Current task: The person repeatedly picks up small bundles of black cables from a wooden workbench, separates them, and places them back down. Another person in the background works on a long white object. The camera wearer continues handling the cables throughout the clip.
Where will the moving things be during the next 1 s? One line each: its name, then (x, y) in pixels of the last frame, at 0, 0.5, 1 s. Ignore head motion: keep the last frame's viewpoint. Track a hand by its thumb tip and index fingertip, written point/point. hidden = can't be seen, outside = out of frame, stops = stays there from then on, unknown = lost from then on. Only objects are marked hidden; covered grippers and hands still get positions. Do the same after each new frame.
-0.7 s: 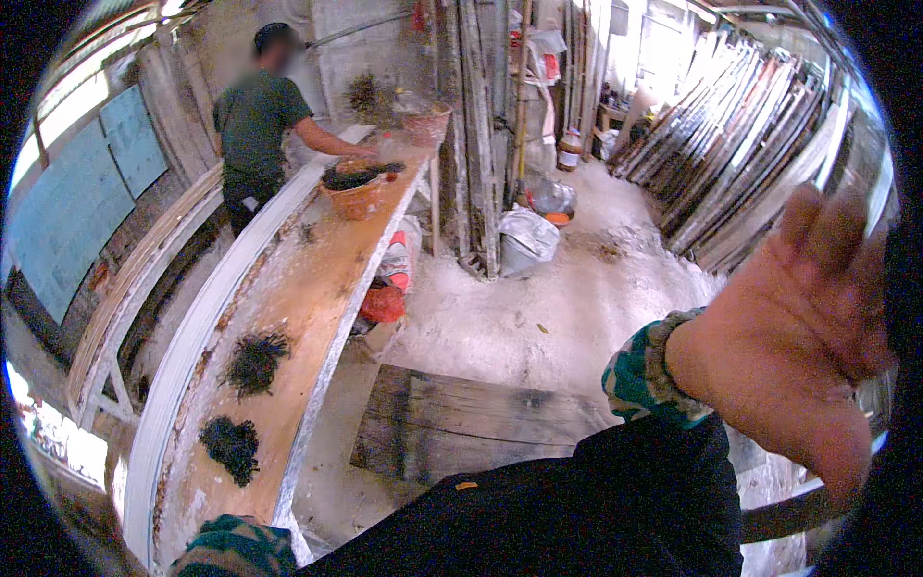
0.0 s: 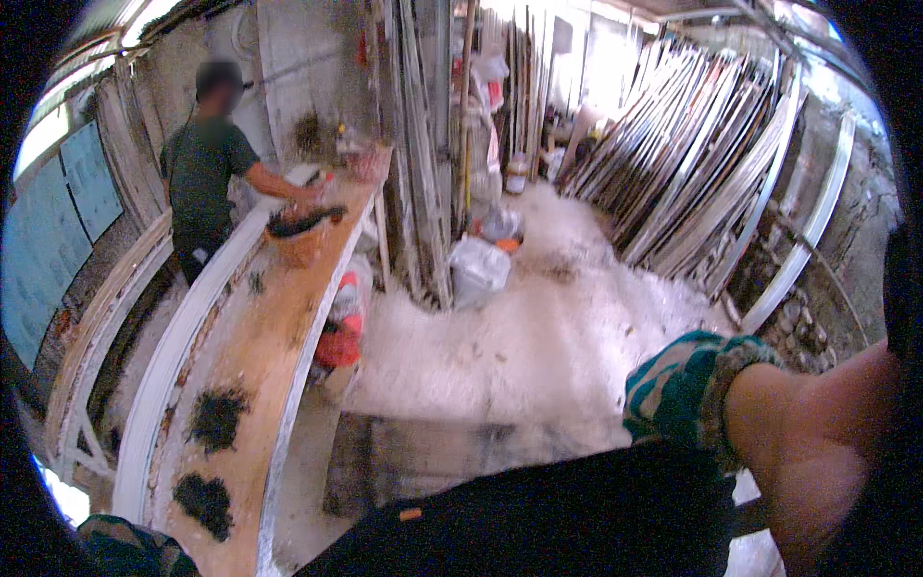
left hand: (348, 382)/(341, 351) (492, 230)/(477, 215) (565, 258)/(560, 250)

